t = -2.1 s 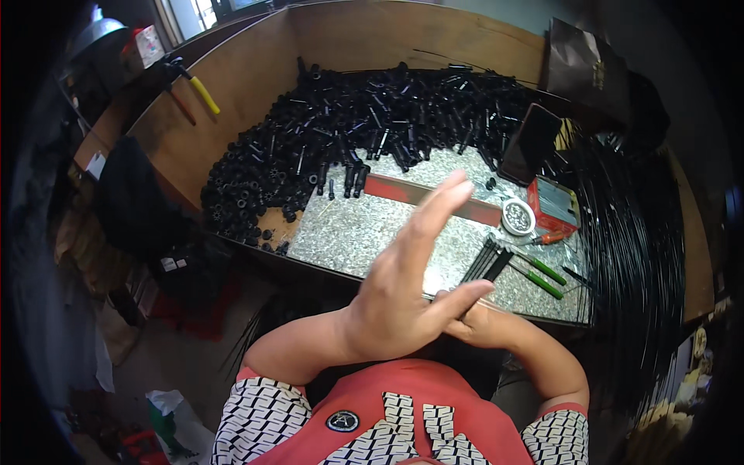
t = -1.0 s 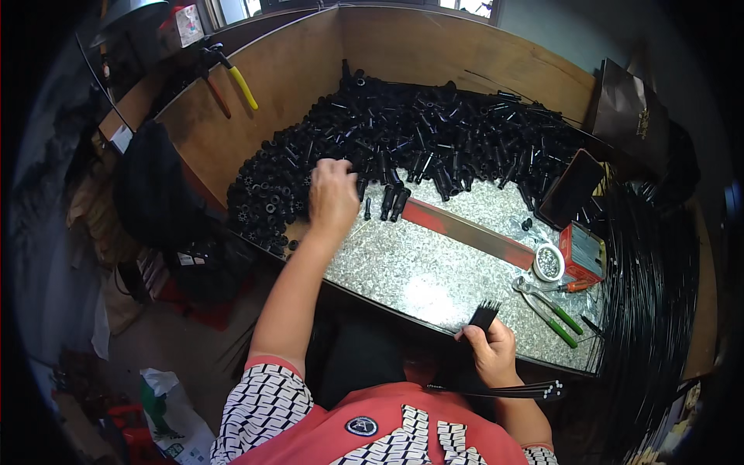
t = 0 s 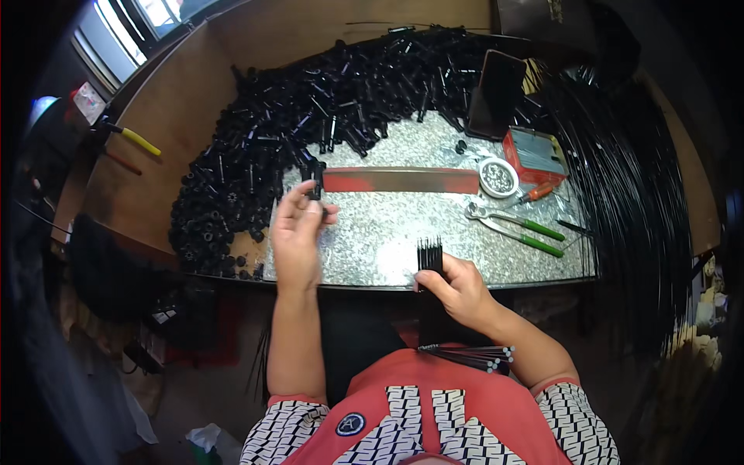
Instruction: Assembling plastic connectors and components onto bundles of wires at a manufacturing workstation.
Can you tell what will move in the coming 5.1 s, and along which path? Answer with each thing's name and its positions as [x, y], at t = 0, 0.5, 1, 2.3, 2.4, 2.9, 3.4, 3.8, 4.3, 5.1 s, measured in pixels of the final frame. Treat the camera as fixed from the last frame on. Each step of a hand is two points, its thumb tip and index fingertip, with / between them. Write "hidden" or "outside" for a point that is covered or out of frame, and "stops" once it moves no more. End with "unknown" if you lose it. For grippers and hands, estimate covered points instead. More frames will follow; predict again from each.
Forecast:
bundle of black wire ribs: [429, 298] [428, 303] [426, 304] [424, 305] [424, 306] [423, 305] [422, 307] [423, 308] [424, 306] [420, 312]
small black plastic connector: [316, 192] [395, 213] [389, 220] [390, 225] [392, 226] [395, 230] [397, 233] [400, 237] [398, 243] [392, 242]
left hand: [314, 201]/[310, 181] [396, 216]/[383, 191] [386, 222]/[385, 199] [383, 228]/[386, 206] [384, 230]/[388, 207] [388, 237]/[396, 215] [402, 256]/[401, 234] [397, 257]/[405, 237] [396, 264]/[399, 245] [381, 256]/[406, 245]
right hand: [419, 274]/[421, 279] [415, 276]/[418, 281] [416, 273]/[415, 283] [411, 269]/[411, 280] [410, 269]/[411, 281] [409, 271]/[411, 281] [407, 277]/[413, 281] [410, 280]/[413, 282] stops

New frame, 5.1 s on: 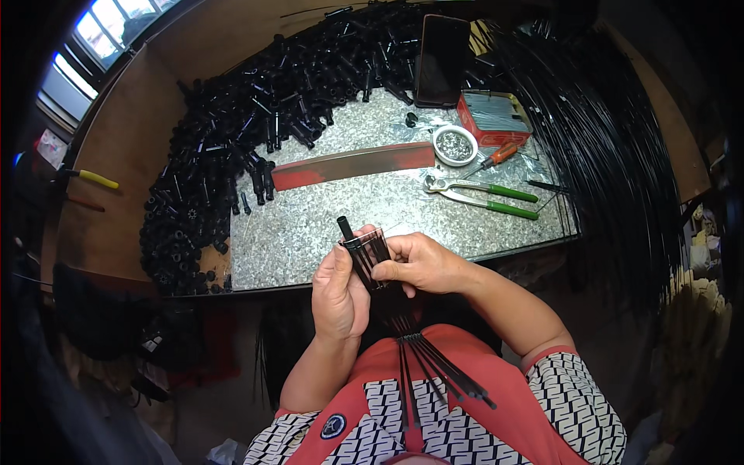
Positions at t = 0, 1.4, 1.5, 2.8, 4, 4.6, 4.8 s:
bundle of black wire ribs: [388, 298] [382, 280] [381, 279] [384, 293] [384, 302] stops
small black plastic connector: [346, 230] [361, 218] [361, 217] hidden hidden hidden hidden
left hand: [337, 247]/[361, 231] [351, 232]/[377, 211] [350, 233]/[376, 212] [358, 236]/[388, 220] [356, 239]/[389, 230] [353, 240]/[378, 218] [352, 241]/[376, 219]
right hand: [370, 271]/[392, 277] [347, 130]/[344, 129] [339, 132]/[336, 130] [349, 203]/[343, 166] [347, 213]/[353, 176] [375, 251]/[375, 222] [372, 250]/[367, 224]

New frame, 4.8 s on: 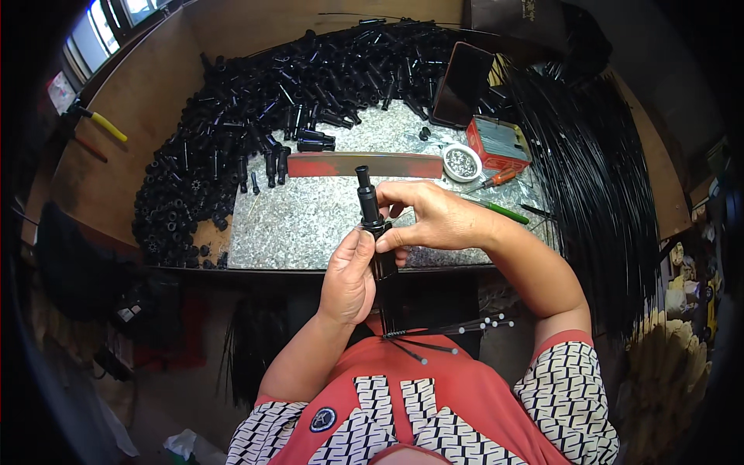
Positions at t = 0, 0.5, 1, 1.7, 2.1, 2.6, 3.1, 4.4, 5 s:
bundle of black wire ribs: [388, 291] [380, 291] [374, 288] [365, 287] [358, 292] [344, 281] [292, 272] [271, 255] [261, 265]
long black plastic sleeve: [369, 200] [352, 201] [334, 205] [321, 209] [313, 213] [301, 200] [256, 209] [242, 224] [243, 244]
left hand: [364, 231]/[387, 215] [349, 231]/[377, 221] [335, 235]/[356, 214] [324, 237]/[352, 211] [317, 238]/[343, 211] [305, 227]/[330, 202] [273, 241]/[264, 220] [290, 238]/[254, 215] [281, 250]/[265, 238]
right hand: [381, 242]/[380, 218] [369, 249]/[374, 221] [356, 246]/[372, 264] [350, 242]/[359, 268] [341, 249]/[357, 271] [328, 241]/[351, 262] [286, 251]/[313, 254] [275, 249]/[298, 245] [286, 265]/[296, 262]

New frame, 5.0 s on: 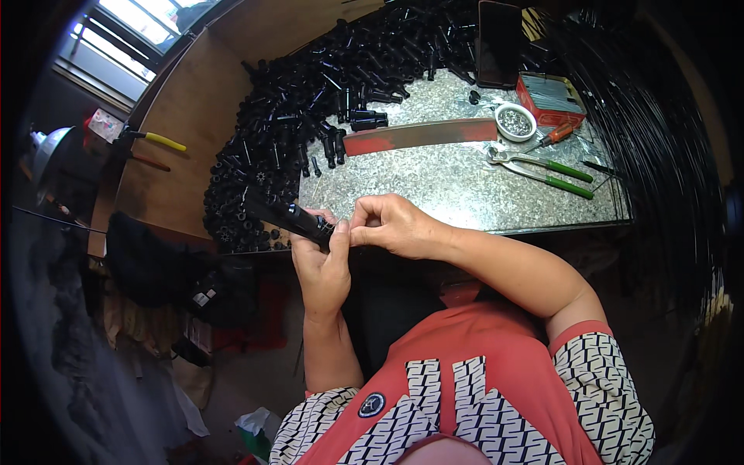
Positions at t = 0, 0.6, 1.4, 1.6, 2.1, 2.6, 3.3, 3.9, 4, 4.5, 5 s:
bundle of black wire ribs: [324, 238] [339, 238] [363, 241] [367, 245] [372, 245] [361, 253] [367, 245] [375, 246] [370, 245] [368, 241] [376, 241]
long black plastic sleeve: [305, 221] [322, 223] [319, 222] [336, 232] [362, 230] [352, 239] [362, 230] [374, 229] [370, 228] [366, 221] [373, 225]
green-handled pincers: [536, 169] [536, 169] [525, 171] [512, 160] [477, 196] [447, 216] [455, 245] [454, 240] [451, 253] [451, 248] [455, 246]
left hand: [341, 223]/[325, 213] [354, 225]/[342, 214] [348, 216]/[353, 211] [370, 225]/[366, 222] [418, 240]/[388, 218] [406, 265]/[378, 213] [416, 263]/[402, 231] [422, 267]/[409, 233] [414, 273]/[409, 233] [406, 263]/[405, 216] [428, 256]/[403, 212]
right hand: [349, 237]/[360, 234] [361, 241]/[370, 229] [538, 190]/[550, 184] [522, 189]/[539, 185] [505, 201]/[516, 178] [482, 213]/[488, 191] [481, 270]/[479, 243] [492, 249]/[492, 227] [491, 261]/[495, 258] [484, 265]/[476, 246] [474, 267]/[490, 254]

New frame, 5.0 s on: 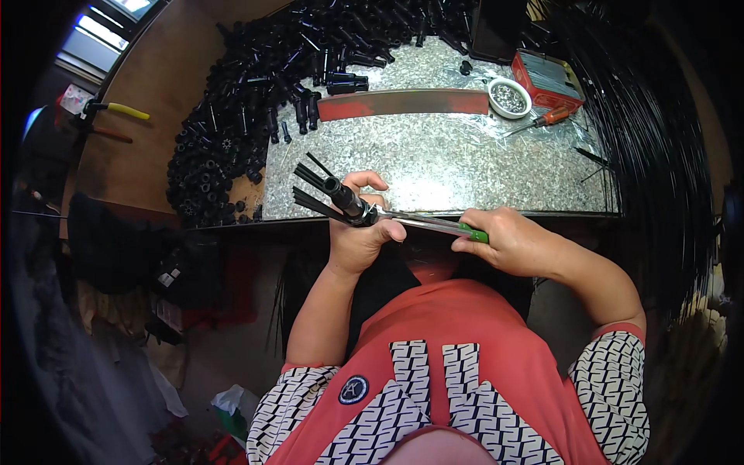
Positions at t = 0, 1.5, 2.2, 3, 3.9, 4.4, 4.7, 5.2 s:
bundle of black wire ribs: [349, 217] [329, 222] [348, 224] [345, 229] [342, 231] [343, 227] [357, 232] [361, 230]
long black plastic sleeve: [346, 199] [330, 211] [346, 208] [345, 212] [349, 219] [348, 213] [367, 220] [366, 213]
green-handled pincers: [436, 226] [458, 198] [450, 197] [456, 211] [450, 256] [445, 247] [455, 243] [450, 235]
left hand: [408, 236]/[381, 185] [346, 247]/[363, 219] [390, 240]/[370, 216] [381, 254]/[373, 220] [382, 277]/[397, 210] [377, 271]/[399, 212] [402, 275]/[412, 213] [404, 271]/[408, 203]
right hand: [456, 249]/[473, 235] [494, 208]/[515, 192] [498, 188]/[521, 180] [503, 219]/[526, 205] [501, 268]/[492, 269] [496, 259]/[497, 255] [500, 278]/[486, 237] [488, 258]/[462, 231]

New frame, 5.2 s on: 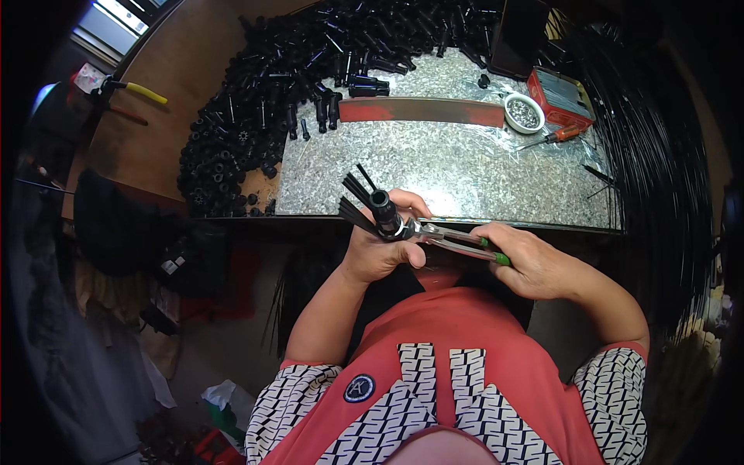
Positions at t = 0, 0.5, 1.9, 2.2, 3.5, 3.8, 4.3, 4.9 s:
bundle of black wire ribs: [379, 229] [365, 222] [479, 254] [455, 236] [400, 247] [401, 248] [397, 249] [395, 247]
long black plastic sleeve: [385, 213] [366, 204] [486, 237] [463, 216] [409, 237] stops
green-handled pincers: [462, 242] [472, 216] [518, 95] [525, 77] [487, 205] [486, 206] [483, 203] [476, 202]
left hand: [420, 271]/[424, 207] [415, 240]/[409, 195] [485, 278]/[461, 221] [469, 263]/[441, 210] [436, 281]/[417, 202] [436, 280]/[416, 200] [431, 281]/[414, 201] [429, 281]/[413, 202]
right hand: [497, 266]/[474, 238] [493, 230]/[502, 221] [538, 105]/[537, 100] [536, 96]/[537, 93] [431, 243]/[428, 237] [428, 244]/[424, 239] stops

